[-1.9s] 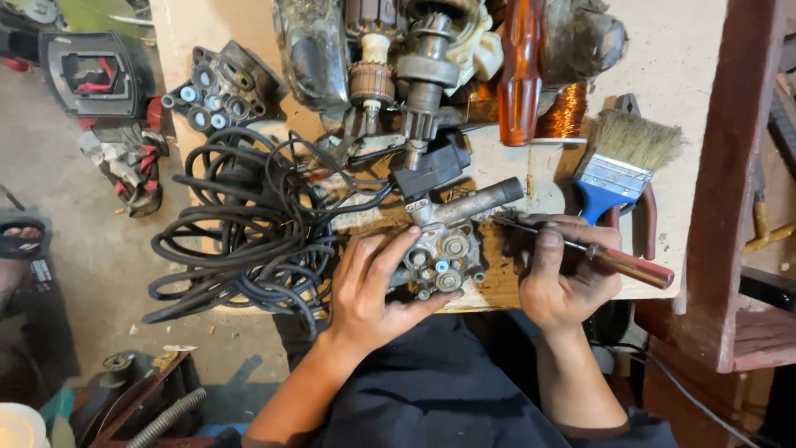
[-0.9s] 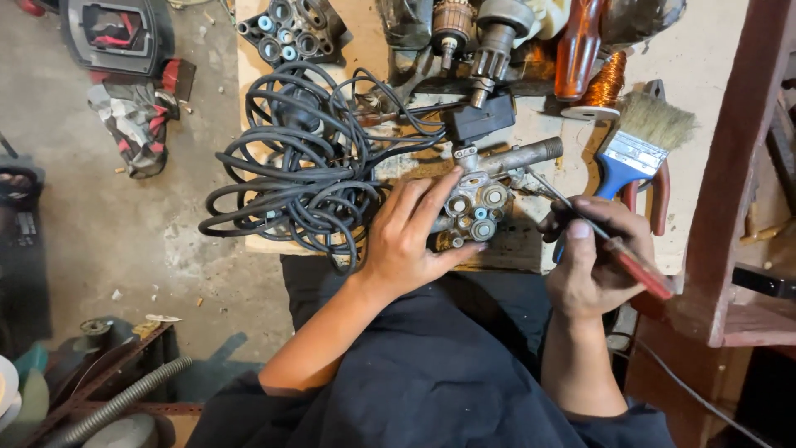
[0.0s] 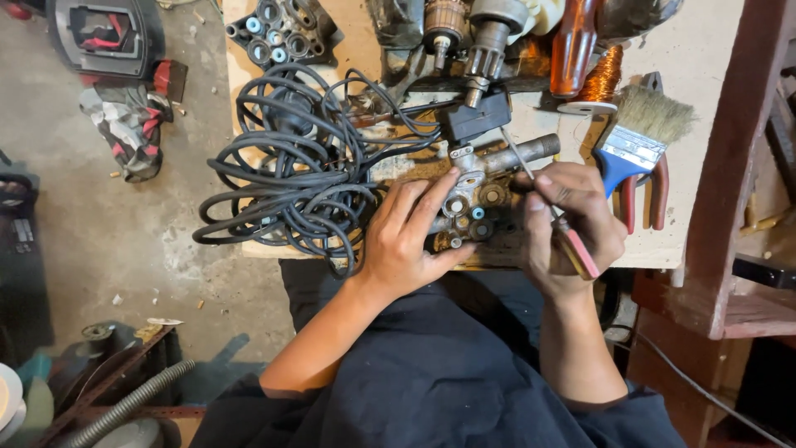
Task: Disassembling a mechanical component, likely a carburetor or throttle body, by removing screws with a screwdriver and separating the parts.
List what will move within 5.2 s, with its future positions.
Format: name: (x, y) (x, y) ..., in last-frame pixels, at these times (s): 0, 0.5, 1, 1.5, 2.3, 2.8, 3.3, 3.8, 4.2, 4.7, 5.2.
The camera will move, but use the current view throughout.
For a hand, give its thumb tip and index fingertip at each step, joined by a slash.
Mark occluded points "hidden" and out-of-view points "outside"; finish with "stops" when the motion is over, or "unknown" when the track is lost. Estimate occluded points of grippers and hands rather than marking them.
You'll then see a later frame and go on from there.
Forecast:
red-handled screwdriver: (556, 218) (577, 223) (573, 211) (570, 212) (572, 213) (569, 213) (571, 208) (574, 216) (574, 215) (575, 215) (565, 216)
metal pump body with threaded pipe: (478, 194) (478, 194) (477, 190) (480, 188) (478, 196) (479, 195) (487, 193) (495, 190) (498, 190) (499, 190) (492, 190)
left hand: (480, 237)/(457, 175) (482, 242)/(452, 179) (480, 238)/(452, 175) (484, 237)/(481, 203) (497, 257)/(490, 232) (492, 256)/(492, 215) (482, 216)/(474, 197) (484, 216)/(482, 212) (493, 219)/(487, 210) (506, 221)/(487, 209) (501, 211)/(479, 214)
right hand: (534, 191)/(538, 185) (555, 203)/(556, 197) (557, 204)/(556, 192) (556, 205)/(552, 192) (553, 205)/(553, 192) (556, 205)/(551, 190) (556, 200)/(553, 191) (556, 203)/(549, 194) (558, 203)/(550, 194) (559, 204)/(550, 194) (549, 203)/(540, 191)

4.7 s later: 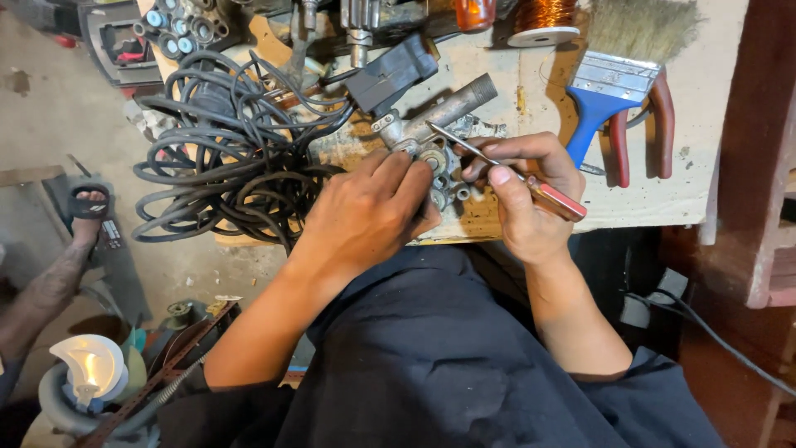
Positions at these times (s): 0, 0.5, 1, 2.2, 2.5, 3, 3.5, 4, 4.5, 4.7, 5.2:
red-handled screwdriver: (520, 178) (513, 179) (501, 182) (396, 219) (403, 212) (416, 222) (428, 243) (429, 215) (476, 111) (408, 163) (408, 163)
metal pump body with threaded pipe: (425, 158) (422, 158) (411, 169) (413, 165) (413, 167) (415, 172) (414, 182) (406, 176) (405, 179) (393, 185) (391, 165)
left hand: (437, 194)/(416, 182) (425, 184)/(404, 190) (417, 222)/(353, 145) (421, 224)/(369, 155) (421, 225)/(372, 155) (421, 220)/(371, 155) (416, 223)/(378, 170) (416, 223)/(365, 160) (403, 232)/(378, 186) (389, 243)/(365, 201) (172, 273)/(110, 235)
right hand: (496, 167)/(492, 155) (490, 166)/(488, 151) (487, 171)/(488, 147) (425, 201)/(388, 181) (391, 205)/(408, 191) (392, 200)/(407, 199) (387, 213)/(404, 219) (404, 273)/(412, 163) (507, 118)/(514, 61) (463, 129)/(470, 86) (293, 179)/(273, 152)

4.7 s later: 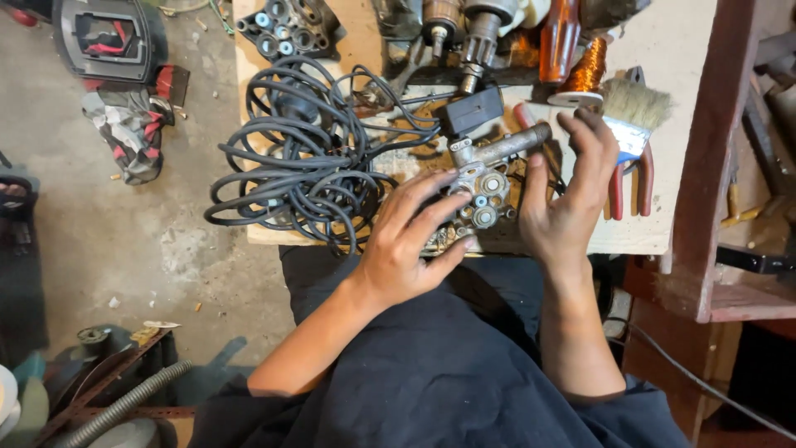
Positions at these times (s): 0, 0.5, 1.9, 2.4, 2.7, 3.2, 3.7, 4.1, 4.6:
metal pump body with threaded pipe: (479, 188) (481, 171) stops
ribbed metal pump cover with blue seals: (289, 29) (289, 29) (289, 29) (289, 29) (289, 29) (289, 29) (289, 29) (289, 29) (297, 14)
coiled black power cable: (302, 156) (302, 156) (277, 160) (276, 165) (273, 166) (297, 163) stops
left hand: (474, 235)/(468, 195) (367, 218)/(334, 175) (361, 148)/(364, 118) (357, 141)/(349, 113) (364, 145)/(348, 119) (388, 153)/(394, 100) (446, 187)/(447, 141) (284, 56)/(231, 5) (335, 56)/outside
right hand: (545, 149)/(565, 117) (411, 168)/(409, 142) (386, 142)/(392, 131) (367, 133)/(393, 113) (369, 138)/(388, 118) (412, 157)/(402, 118) (519, 30)/outside (366, 156)/(353, 121) (332, 158)/(321, 107)

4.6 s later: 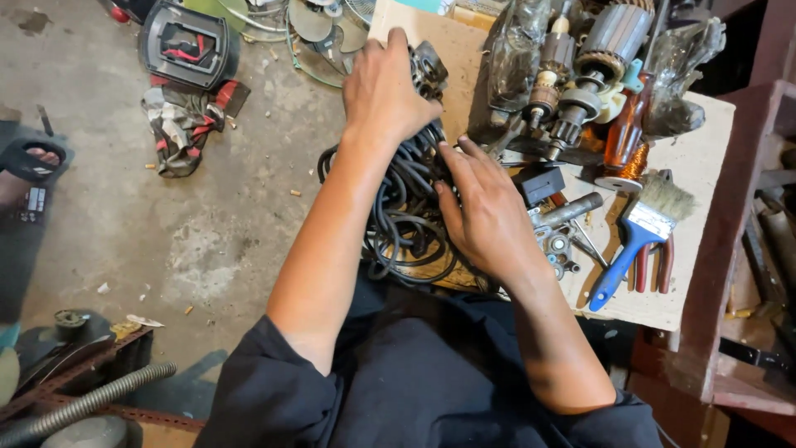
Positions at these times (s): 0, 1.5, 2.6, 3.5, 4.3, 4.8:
metal pump body with threaded pipe: (546, 241) (566, 242) (544, 231) (556, 230) (543, 230) (545, 227)
ribbed metal pump cover with blue seals: (419, 71) (624, 223) (637, 228) (626, 247) (576, 242) (548, 253)
left hand: (438, 108)/(396, 42) (553, 276)/(558, 222) (529, 276)/(526, 204) (508, 242)/(518, 202) (510, 239)/(517, 205) (510, 239)/(526, 216)
right hand: (438, 186)/(441, 144) (662, 243)/(655, 207) (691, 232)/(628, 200) (661, 261)/(607, 225) (556, 265)/(617, 235) (526, 264)/(579, 246)

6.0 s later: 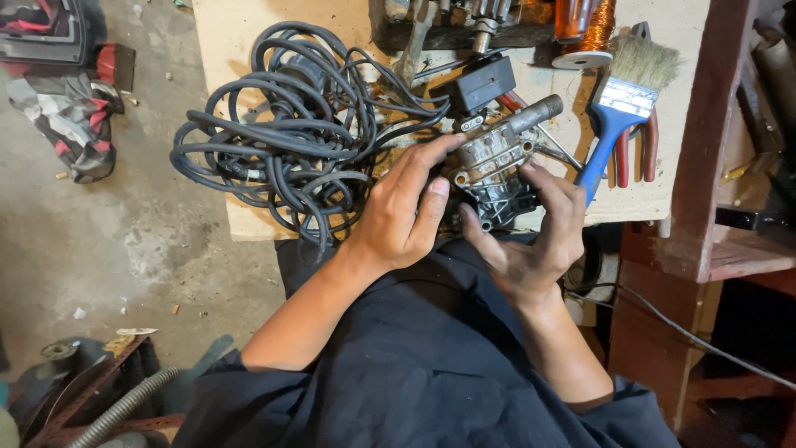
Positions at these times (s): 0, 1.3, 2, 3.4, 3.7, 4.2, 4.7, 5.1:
metal pump body with threaded pipe: (479, 156) (494, 169) (479, 162) (462, 184) (459, 186) (482, 170) (480, 159) (475, 160)
ribbed metal pump cover with blue seals: (496, 177) (504, 185) (494, 170) (479, 177) (467, 177) (488, 182) (488, 163) (478, 146)
T-handle metal socket wrench: (547, 151) (547, 151) (547, 151) (547, 151) (547, 151) (547, 151) (547, 151) (564, 146)
left hand: (440, 182)/(456, 139) (468, 189)/(465, 149) (472, 220)/(445, 155) (471, 223)/(454, 163) (472, 222)/(457, 162) (474, 224)/(460, 169) (483, 219)/(445, 152) (480, 211)/(431, 142)
right hand: (466, 202)/(529, 172) (462, 226)/(526, 183) (696, 187)/(615, 197) (533, 110)/(498, 184) (486, 122)/(473, 199) (600, 186)/(545, 207) (535, 160)/(547, 131) (562, 157)/(575, 131)

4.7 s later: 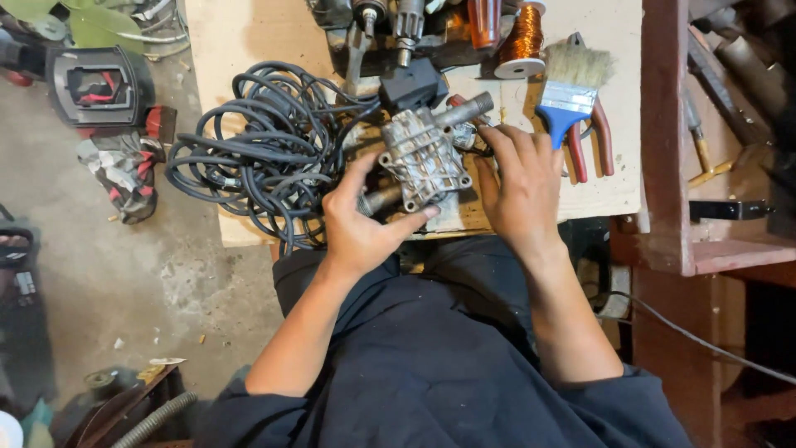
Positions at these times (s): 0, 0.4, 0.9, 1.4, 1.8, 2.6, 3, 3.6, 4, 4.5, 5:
metal pump body with threaded pipe: (417, 156) (410, 155) (421, 160) (423, 168) (423, 167) (442, 177) (426, 174) (423, 175) (412, 183) (412, 178) (405, 174)
ribbed metal pump cover with blue seals: (424, 158) (411, 143) (428, 163) (432, 174) (432, 172) (443, 206) (437, 179) (436, 179) (440, 178) (482, 186) (474, 205)
T-handle metal socket wrench: (470, 138) (489, 141) (532, 136) (553, 105) (529, 130) (506, 193) (511, 170) (436, 129) stops
left hand: (428, 210)/(384, 151) (418, 200)/(372, 143) (428, 213)/(387, 151) (426, 225)/(382, 157) (428, 222)/(381, 149) (413, 218)/(411, 195) (423, 221)/(393, 167) (422, 225)/(378, 160) (419, 224)/(379, 162) (435, 240)/(406, 198) (438, 245)/(401, 212)
right hand: (482, 159)/(483, 131) (499, 153)/(500, 126) (536, 147)/(547, 117) (566, 125)/(584, 69) (537, 137)/(531, 111) (465, 195)/(509, 194) (527, 145)/(533, 135) (420, 247)/(414, 142) (421, 236)/(444, 119) (549, 143)/(440, 135) (538, 142)/(416, 155)

